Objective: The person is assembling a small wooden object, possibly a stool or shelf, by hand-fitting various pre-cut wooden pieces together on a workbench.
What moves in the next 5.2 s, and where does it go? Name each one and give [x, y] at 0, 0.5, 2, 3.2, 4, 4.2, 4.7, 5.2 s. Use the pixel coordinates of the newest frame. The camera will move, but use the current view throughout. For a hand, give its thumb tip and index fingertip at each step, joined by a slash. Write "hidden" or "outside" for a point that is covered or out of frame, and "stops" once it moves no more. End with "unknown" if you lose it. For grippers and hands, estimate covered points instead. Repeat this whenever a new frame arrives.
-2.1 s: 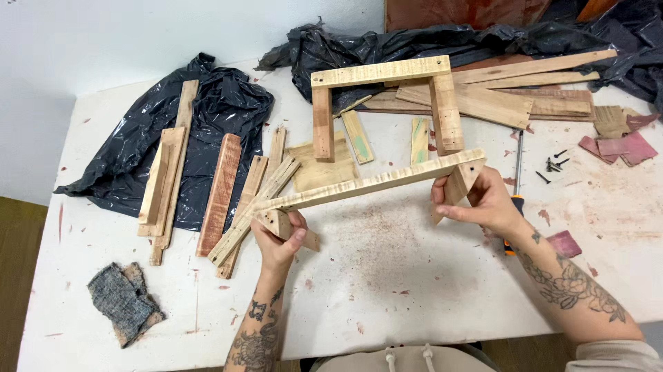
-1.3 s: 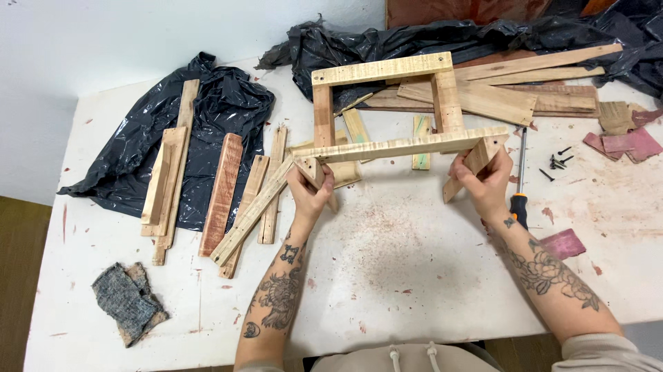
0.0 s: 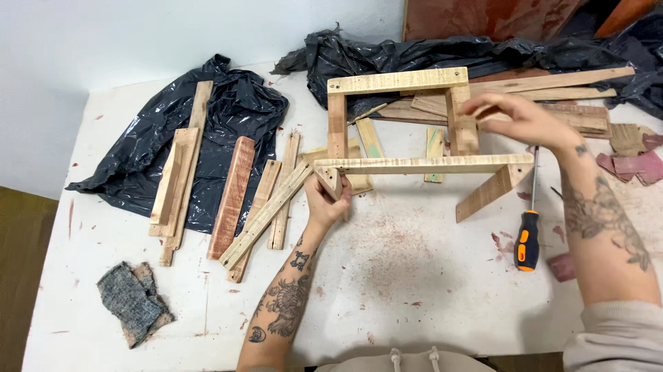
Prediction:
wooden frame with pale rail and two triangular legs: [425, 165] [427, 170] [425, 186] [433, 164] [430, 144] [431, 145] [423, 150] [423, 149]
wooden frame with yellowish rail and two triangular legs: [398, 82] [393, 84] [419, 166] [584, 329] [438, 268] [434, 259] [431, 253] [435, 258]
left hand: [348, 196]/[349, 191] [350, 198]/[345, 198] [356, 190]/[321, 140] [333, 174]/[360, 178] [335, 173]/[357, 180] [333, 177]/[354, 181] [318, 180]/[350, 181] [324, 182]/[339, 176]
right hand: [478, 123]/[460, 113] [420, 94]/[415, 74] [444, 193]/[465, 172] [621, 325]/[639, 301] [443, 264]/[462, 247] [454, 247]/[479, 232] [466, 246]/[482, 221] [473, 250]/[496, 219]

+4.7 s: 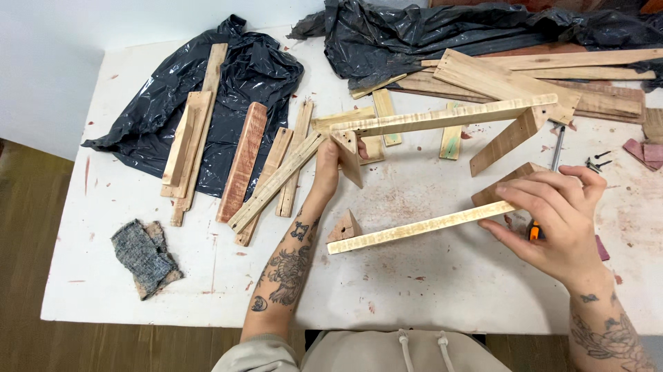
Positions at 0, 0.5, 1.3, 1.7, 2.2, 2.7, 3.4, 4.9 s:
wooden frame with yellowish rail and two triangular legs: [443, 221] [450, 227] [451, 238] [456, 239] [456, 234] [455, 235] [453, 236] [458, 251]
left hand: [331, 143]/[364, 149] [338, 145]/[353, 142] [333, 145]/[362, 150] [333, 147]/[364, 156] [333, 154]/[359, 144] [334, 159]/[339, 128] [328, 154]/[338, 123] [368, 267]/[363, 214]
right hand: [479, 218]/[499, 193] [487, 222]/[515, 190] [519, 231]/[527, 210] [524, 236]/[540, 174] [545, 227]/[522, 182] [538, 230]/[518, 188] [548, 233]/[517, 189] [595, 134]/[594, 129]

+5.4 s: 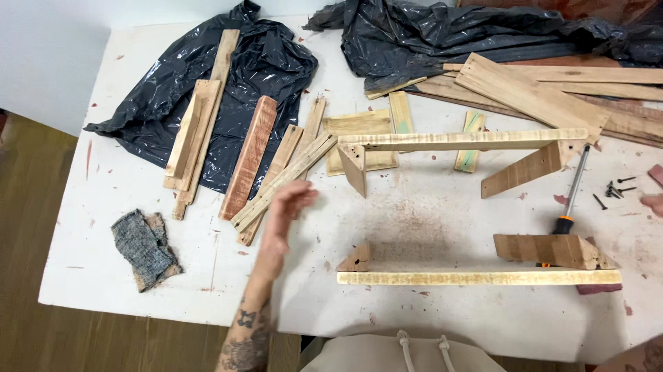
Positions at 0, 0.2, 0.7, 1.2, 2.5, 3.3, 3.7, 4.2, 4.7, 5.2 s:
pale wooden slat with dark streaks and holes: [288, 177] [288, 177] [292, 177] [296, 156] [202, 143] [553, 178] [271, 111] [299, 202] [295, 220] [295, 220]
pale wooden slat with a cracked end: [306, 150] [306, 150] [306, 150] [302, 165] [175, 108] [484, 75] [439, 160] [444, 219] [439, 215] [429, 209]
left hand: [285, 246]/[304, 184] [256, 188]/[239, 168] [292, 194]/[269, 169] [301, 162]/[285, 155] [217, 171]/[218, 144] [662, 91]/[541, 81] [241, 146]/[294, 198] [312, 207]/[300, 188] [330, 187]/[324, 128] [357, 185]/[381, 165]

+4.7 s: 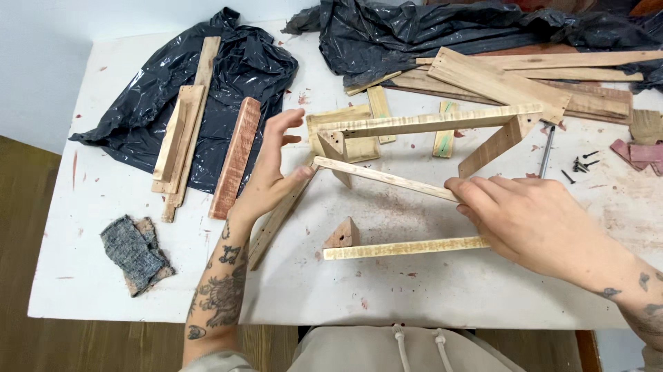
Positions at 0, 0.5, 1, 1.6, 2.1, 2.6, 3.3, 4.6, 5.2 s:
wooden frame with pale rail and two triangular legs: [431, 122] [423, 116] [418, 94] [441, 96] [451, 105] [444, 101] [446, 103] [442, 94] [438, 93]
wooden frame with yellowish rail and two triangular legs: [448, 245] [448, 245] [448, 245] [455, 277] [439, 301] [430, 310] [405, 313] [401, 302] [404, 287]
left hand: [310, 166]/[302, 113] [336, 165]/[357, 145] [340, 151]/[351, 137] [342, 156]/[351, 142] [341, 157]/[351, 142] [339, 154]/[349, 139] [344, 159]/[353, 144] [341, 165]/[351, 146] [341, 167]/[350, 145]
right hand: [470, 209]/[462, 193] [449, 207]/[452, 191] [467, 319]/[485, 271] [417, 286]/[401, 280] [400, 318]/[386, 309] [482, 279]/[484, 293] [463, 301]/[474, 268] [470, 295]/[471, 242] [474, 285]/[477, 211]

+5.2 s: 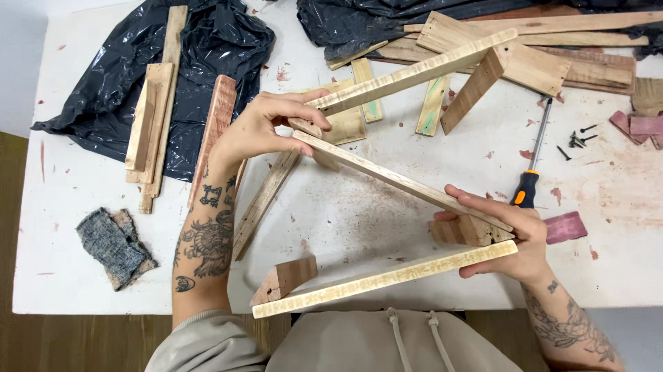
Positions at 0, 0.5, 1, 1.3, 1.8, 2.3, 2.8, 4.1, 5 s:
wooden frame with pale rail and two triangular legs: [406, 77] [408, 76] [405, 72] [404, 72] [398, 67] [396, 64] [398, 67] [409, 69] [411, 67]
wooden frame with yellowish rail and two triangular legs: [386, 279] [392, 280] [388, 277] [389, 276] [392, 267] [391, 266] [390, 268] [392, 264] [404, 263]
pale wooden slat with a cracked end: [402, 182] [406, 182] [403, 178] [403, 178] [404, 171] [402, 169] [402, 171] [402, 168] [418, 173]
left hand: [316, 155]/[326, 130] [320, 155]/[326, 124] [318, 149]/[329, 118] [319, 147]/[328, 120] [315, 148]/[324, 117] [314, 145]/[323, 115] [315, 148]/[324, 119] [291, 130]/[333, 98] [333, 155]/[332, 125]
right hand: [458, 275]/[463, 199] [466, 274]/[470, 215] [462, 269]/[464, 200] [466, 270]/[467, 194] [470, 258]/[468, 185] [477, 254]/[464, 194] [480, 255]/[469, 203] [480, 252]/[466, 191] [493, 259]/[484, 174]

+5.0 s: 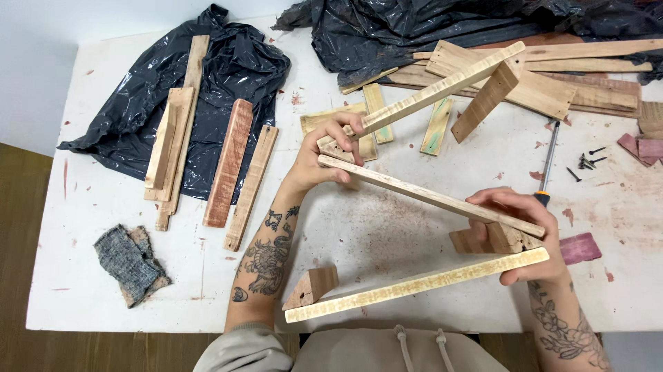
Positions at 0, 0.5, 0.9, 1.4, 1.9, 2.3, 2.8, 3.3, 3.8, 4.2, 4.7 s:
wooden frame with pale rail and two triangular legs: [423, 97] [423, 97] [420, 100] [420, 94] [425, 94] [426, 97] [431, 99] [422, 94] [431, 101] [460, 97] [460, 88]
wooden frame with yellowish rail and two triangular legs: [417, 285] [417, 295] [417, 299] [414, 295] [416, 295] [419, 298] [422, 302] [422, 298] [441, 312] [466, 322] [482, 301]
pale wooden slat with a cracked end: [431, 196] [434, 200] [434, 203] [433, 199] [435, 199] [438, 201] [441, 205] [437, 201] [451, 209] [487, 212] [509, 195]
left hand: [348, 178]/[346, 150] [353, 181]/[352, 148] [352, 184]/[352, 149] [351, 180]/[350, 146] [352, 178]/[351, 144] [352, 180]/[351, 145] [357, 183]/[355, 150] [352, 181]/[349, 147] [363, 188]/[362, 153] [397, 189]/[398, 152] [413, 168]/[410, 128]
right hand: [507, 283]/[495, 198] [496, 284]/[494, 250] [501, 286]/[496, 256] [505, 291]/[493, 250] [506, 289]/[496, 251] [506, 286]/[501, 254] [511, 291]/[508, 260] [508, 284]/[504, 252] [534, 300]/[524, 265] [575, 315]/[565, 278] [583, 306]/[606, 217]

